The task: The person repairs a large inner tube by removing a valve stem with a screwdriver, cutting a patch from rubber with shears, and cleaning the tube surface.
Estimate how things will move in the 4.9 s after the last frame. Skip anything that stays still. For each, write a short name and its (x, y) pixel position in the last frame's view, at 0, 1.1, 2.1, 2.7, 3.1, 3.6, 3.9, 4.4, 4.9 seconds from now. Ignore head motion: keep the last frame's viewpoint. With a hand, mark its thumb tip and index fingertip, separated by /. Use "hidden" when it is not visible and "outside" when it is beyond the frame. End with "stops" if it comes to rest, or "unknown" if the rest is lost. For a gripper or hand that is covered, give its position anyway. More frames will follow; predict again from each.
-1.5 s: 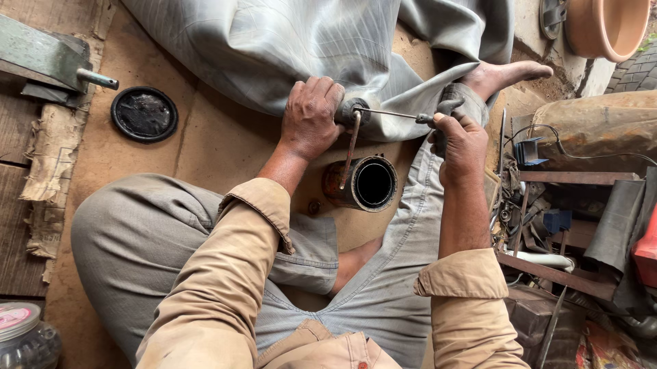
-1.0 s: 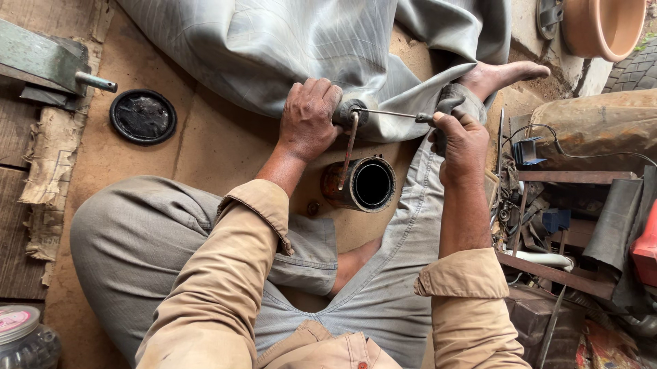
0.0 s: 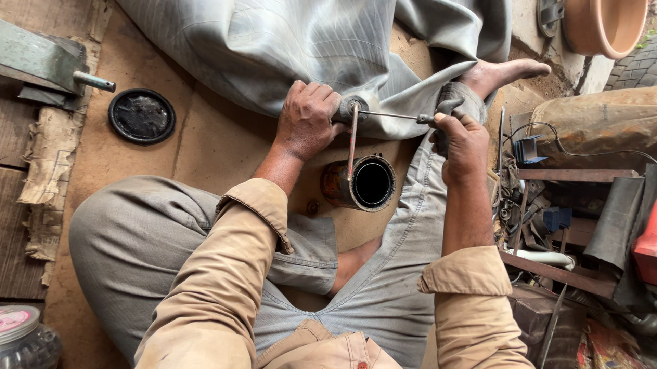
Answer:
dark-handled screwdriver: (423, 119) (401, 57) (389, 25) (434, 162) (401, 161) (384, 160) (374, 168) (375, 168) (396, 169)
large grey inner tube: (312, 47) (302, 41) (298, 39) (308, 47) stops
left hand: (347, 125)/(335, 108) (337, 108)/(333, 100) (343, 115)/(335, 103) (352, 125)/(334, 110) (354, 127)/(336, 111) (361, 132)/(336, 114) (359, 133)/(336, 114) stops
right hand: (441, 117)/(440, 116) (408, 44)/(405, 32) (397, 5)/(399, 7) (435, 166)/(445, 151) (400, 171)/(404, 152) (386, 176)/(386, 152) (373, 185)/(373, 156) (375, 185)/(377, 157) (395, 187)/(403, 167)

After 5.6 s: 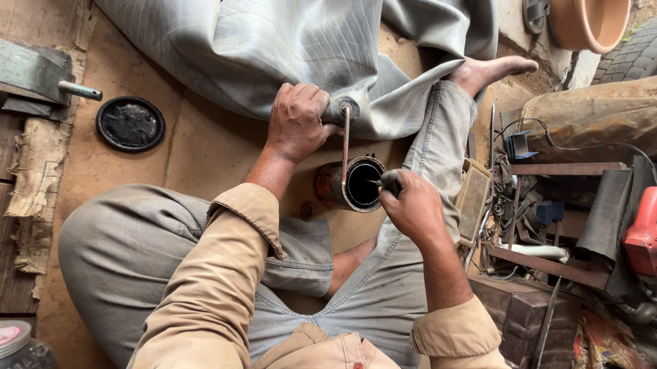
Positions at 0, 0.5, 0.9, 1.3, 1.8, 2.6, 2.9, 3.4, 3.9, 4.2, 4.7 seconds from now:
dark-handled screwdriver: (386, 182) (415, 188) (441, 209) (430, 209) (437, 212) (432, 208) (449, 203) (456, 165) (375, 151) (367, 147) (363, 149)
left hand: (344, 129)/(324, 111) (342, 131)/(323, 111) (344, 131)/(324, 112) (345, 131)/(324, 112) (344, 131)/(323, 112) (344, 132)/(323, 112) (346, 132)/(324, 112) (334, 123)/(325, 103) (323, 115)/(321, 98) stops
right hand: (383, 191)/(386, 181) (418, 196)/(423, 187) (448, 216)/(448, 205) (430, 218)/(434, 205) (438, 221)/(442, 205) (436, 216)/(440, 202) (461, 208)/(460, 196) (461, 178)/(467, 161) (372, 166)/(384, 148) (363, 162)/(375, 142) (360, 166)/(370, 146)

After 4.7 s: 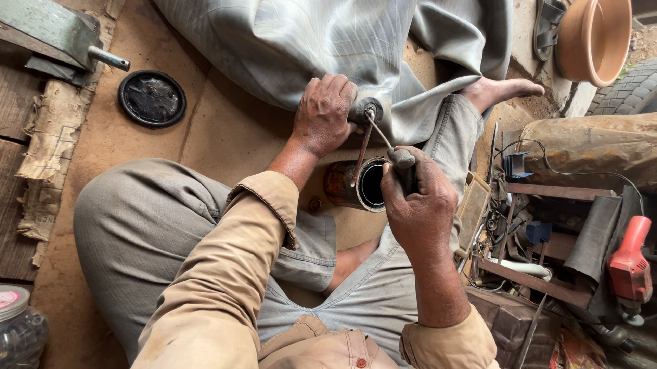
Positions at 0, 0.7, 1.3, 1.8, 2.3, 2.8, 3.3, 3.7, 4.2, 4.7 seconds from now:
dark-handled screwdriver: (392, 153) (401, 137) (406, 132) (410, 131) (417, 129) (420, 135) (434, 141) (425, 144) (420, 149) (425, 144)
left hand: (345, 113)/(349, 100) (344, 111)/(349, 100) (346, 111)/(351, 99) (348, 113)/(350, 100) (348, 111)/(351, 98) (353, 116)/(350, 102) (362, 122)/(349, 109) (362, 127)/(348, 108) (360, 123)/(347, 107) (353, 119)/(346, 108)
right hand: (387, 169)/(400, 151) (398, 146)/(409, 136) (405, 141)/(413, 133) (413, 138)/(422, 131) (419, 139)/(428, 129) (420, 143)/(427, 131) (445, 144)/(444, 136) (442, 147)/(435, 142) (434, 152)/(425, 148) (442, 148)/(434, 144)

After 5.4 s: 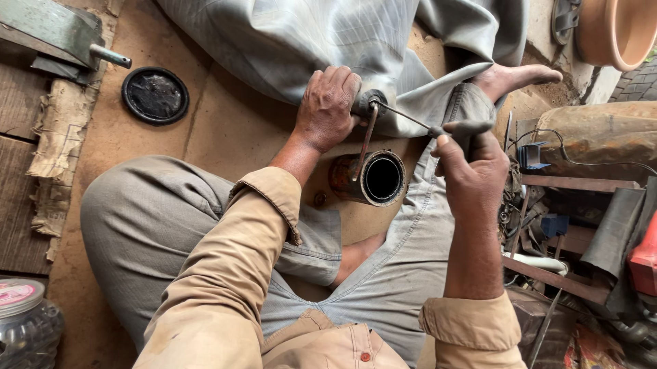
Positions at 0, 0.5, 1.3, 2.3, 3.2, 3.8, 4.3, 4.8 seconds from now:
dark-handled screwdriver: (435, 131) (424, 124) (430, 125) (432, 131) (379, 167) (376, 168) stops
left hand: (356, 111)/(354, 89) (342, 102)/(352, 94) (346, 104)/(353, 92) (362, 114)/(353, 103) (364, 120)/(352, 105) stops
right hand: (444, 136)/(448, 128) (425, 129)/(432, 120) (434, 131)/(440, 123) (437, 135)/(444, 126) (374, 193)/(380, 170) (371, 195)/(370, 175) (372, 197)/(374, 178) (367, 195)/(369, 175)

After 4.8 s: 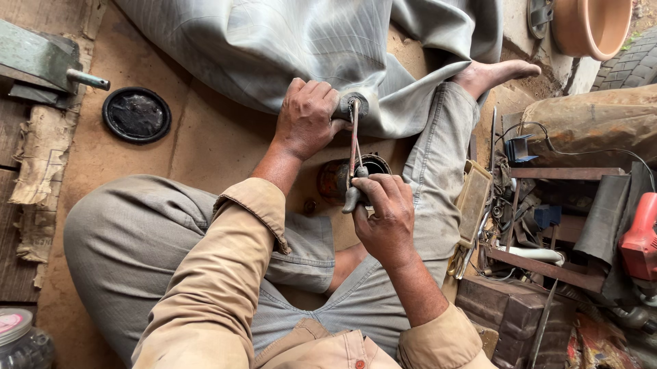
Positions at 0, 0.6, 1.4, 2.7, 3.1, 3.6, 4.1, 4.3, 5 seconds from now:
dark-handled screwdriver: (361, 171) (364, 166) (371, 172) (408, 150) (403, 149) (430, 155) (429, 153) (428, 156) (429, 160)
round can lid: (137, 115) (137, 115) (137, 115) (137, 115) (137, 115) (137, 115) (124, 40) (146, 46) (405, 176)
large grey inner tube: (306, 45) (306, 45) (305, 43) (303, 40) (316, 30) (329, 17) stops
left hand: (353, 124)/(335, 106) (350, 126)/(334, 105) (351, 123)/(334, 107) (332, 119)/(334, 97) (330, 118)/(333, 93) (230, 62)/(198, 38) (154, 51)/(55, 23) (179, 54)/(87, 37) (385, 199)/(384, 167)
right hand: (357, 199)/(357, 180) (358, 194)/(358, 177) (364, 199)/(367, 183) (408, 164)/(416, 149) (405, 159)/(412, 148) (436, 169)/(437, 159) (435, 166)/(434, 156) (434, 166)/(432, 157) (434, 170)/(432, 162)

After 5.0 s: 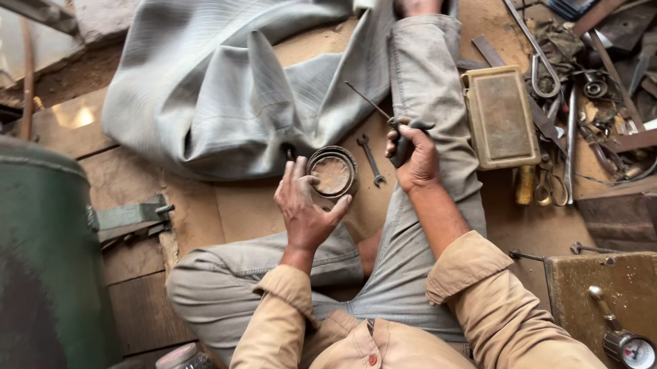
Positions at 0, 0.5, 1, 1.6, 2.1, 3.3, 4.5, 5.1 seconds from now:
dark-handled screwdriver: (394, 123) (394, 117) (422, 110) (395, 121) (279, 198) (532, 144) (510, 143) (388, 161)
rusty tin can of adhesive: (332, 178) (332, 178) (332, 178) (332, 178) (317, 179) (640, 60) (624, 35) (614, 87)
round can lid: (331, 172) (332, 173) (334, 174) (334, 174) (325, 169) (632, 58) (653, 40) hidden
left hand: (348, 195)/(317, 175) (372, 181)/(343, 130) (341, 107)/(290, 60) (349, 133)/(314, 106) (265, 174)/(285, 174) (550, 123)/(548, 149) (514, 130)/(524, 154) (376, 134)/(395, 149)
right hand: (405, 127)/(401, 121) (407, 124)/(400, 117) (435, 118)/(428, 112) (408, 128)/(399, 117) (289, 217)/(287, 164) (593, 94)/(654, 23) (638, 51)/outside (380, 175)/(377, 140)

